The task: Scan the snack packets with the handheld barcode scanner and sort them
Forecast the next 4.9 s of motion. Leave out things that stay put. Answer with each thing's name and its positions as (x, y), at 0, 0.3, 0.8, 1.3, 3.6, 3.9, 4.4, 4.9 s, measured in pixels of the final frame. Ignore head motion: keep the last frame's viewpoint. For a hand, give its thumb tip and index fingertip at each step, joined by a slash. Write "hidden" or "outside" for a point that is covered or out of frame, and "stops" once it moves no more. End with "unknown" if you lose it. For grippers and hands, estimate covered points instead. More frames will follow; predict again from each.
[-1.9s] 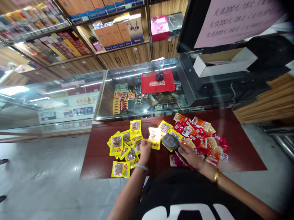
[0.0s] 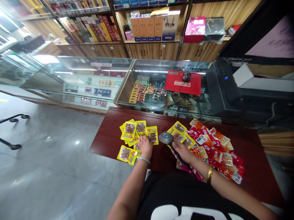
handheld barcode scanner: (166, 138) (167, 142) (167, 143) (147, 135) (150, 135) (151, 135) (160, 135) (162, 132)
yellow snack packet: (152, 135) (154, 132) (171, 134) (171, 134) hidden hidden hidden hidden
yellow snack packet: hidden hidden hidden hidden (133, 136) (139, 134) (176, 136) (176, 136)
yellow snack packet: hidden hidden hidden hidden (144, 123) (144, 123) (146, 124) (149, 127)
left hand: (152, 141)/(147, 137) (151, 136)/(151, 135) (157, 134)/(156, 133) (132, 133)/(125, 131) (133, 140)/(134, 141) (136, 139)/(138, 140) (148, 129)/(141, 124) (146, 125)/(145, 124)
right hand: (172, 142)/(172, 149) (174, 145)/(174, 152) (173, 147)/(174, 154) (151, 137)/(154, 144) (155, 138)/(156, 144) (156, 138)/(157, 144) (163, 139)/(164, 144) (167, 136)/(166, 143)

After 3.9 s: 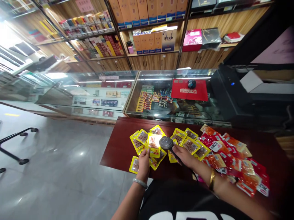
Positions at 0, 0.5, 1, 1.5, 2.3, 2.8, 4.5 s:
handheld barcode scanner: (166, 144) (174, 144) (177, 141) (176, 141) (173, 146) (174, 147) (171, 146)
yellow snack packet: (155, 144) (192, 144) (192, 144) (192, 144) hidden hidden hidden
yellow snack packet: (158, 131) (158, 133) (161, 136) (164, 137) (176, 138) (176, 138) hidden
yellow snack packet: (157, 158) (157, 158) (157, 158) (157, 158) (160, 152) (160, 146) (178, 139)
yellow snack packet: (142, 137) (142, 137) (142, 137) (142, 137) (142, 137) (142, 137) (151, 140)
left hand: (150, 149)/(151, 150) (160, 137)/(152, 132) (157, 134)/(155, 133) (161, 138)/(160, 135) (158, 154)/(154, 152) (159, 147)/(155, 147) (162, 146)/(158, 142)
right hand: (172, 147)/(172, 153) (179, 147)/(179, 154) (183, 145)/(182, 151) (183, 145)/(181, 152) (180, 149)/(181, 157) (182, 151)/(182, 158) (179, 150)/(177, 157)

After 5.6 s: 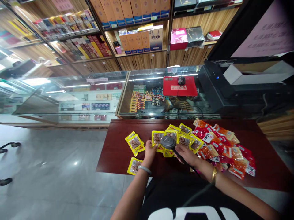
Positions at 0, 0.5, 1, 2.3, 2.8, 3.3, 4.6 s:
handheld barcode scanner: (168, 143) (163, 147) (164, 146) (165, 145) (166, 144) (165, 145) (168, 154)
yellow snack packet: (158, 140) (175, 138) (175, 138) (175, 138) hidden hidden hidden
yellow snack packet: (135, 144) (135, 144) (148, 146) (185, 143) (185, 143) hidden hidden
yellow snack packet: (130, 137) (130, 137) (130, 137) (142, 141) (157, 141) (179, 141) (179, 141)
yellow snack packet: (136, 166) (136, 166) (136, 166) (136, 166) (136, 166) (141, 168) (155, 142)
left hand: (158, 145)/(154, 143) (137, 147)/(129, 149) (147, 151)/(146, 150) (144, 143)/(142, 142) (160, 147)/(157, 143) (137, 167)/(138, 156) (151, 144)/(150, 145)
right hand: (175, 146)/(176, 153) (170, 149)/(171, 155) (170, 149)/(171, 154) (172, 148)/(172, 154) (173, 148)/(173, 153) (172, 149)/(173, 155) (176, 159)/(172, 161)

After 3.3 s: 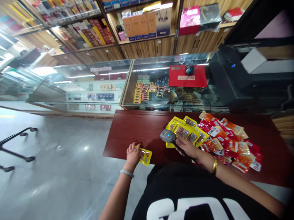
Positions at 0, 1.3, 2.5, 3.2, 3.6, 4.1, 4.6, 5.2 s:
handheld barcode scanner: (168, 136) (170, 145) (187, 143) (182, 141) (180, 142) (185, 141) (181, 139) (181, 141)
yellow snack packet: (144, 156) (158, 134) (144, 126) stops
yellow snack packet: hidden hidden (177, 133) (162, 137) (138, 131) (131, 131) stops
yellow snack packet: hidden hidden hidden hidden hidden (175, 131) (163, 135) (139, 134)
left hand: (140, 155)/(141, 146) (154, 135)/(153, 136) (174, 136)/(173, 135) (157, 138)/(159, 138) (142, 135)/(138, 131) (171, 133)/(169, 133) (160, 138)/(158, 138) (158, 134)/(155, 136)
right hand: (175, 140)/(176, 147) (179, 150)/(175, 152) (196, 149)/(190, 152) (190, 146)/(184, 148) (189, 148)/(185, 152) (194, 147)/(188, 149) (189, 143)/(185, 147) (190, 145)/(184, 148)

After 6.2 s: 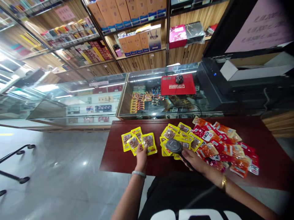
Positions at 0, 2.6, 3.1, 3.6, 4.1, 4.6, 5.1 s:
handheld barcode scanner: (175, 146) (176, 148) (175, 146) (178, 148) (180, 148) (179, 148) (184, 147)
yellow snack packet: hidden (164, 137) (152, 139) (140, 141) (140, 141) hidden hidden
yellow snack packet: hidden (167, 150) (167, 150) (167, 150) (162, 145) (138, 139) (132, 137)
left hand: (147, 144)/(144, 145) (160, 133)/(159, 135) unknown
right hand: (181, 151)/(177, 153) (184, 153)/(181, 158) (182, 151)/(178, 155) (185, 153)/(183, 158) (187, 154)/(183, 157) (186, 153)/(183, 158) (192, 153)/(187, 157)

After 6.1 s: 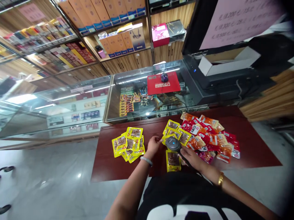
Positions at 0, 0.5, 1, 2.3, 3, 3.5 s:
handheld barcode scanner: (173, 144) (176, 143) (169, 144) (164, 147) (176, 142) (172, 141)
yellow snack packet: (167, 137) (161, 141) hidden (136, 136) stops
yellow snack packet: (173, 160) (173, 160) (173, 160) (152, 150) (134, 144) (134, 144)
yellow snack packet: hidden hidden (168, 135) (168, 135) (169, 134) (158, 140)
left hand: (160, 140)/(158, 138) (154, 136)/(154, 139) unknown
right hand: (179, 149)/(180, 155) (182, 148)/(182, 154) (175, 148)/(176, 154) (170, 151)/(169, 156) (182, 148)/(183, 155) (178, 146)/(180, 153)

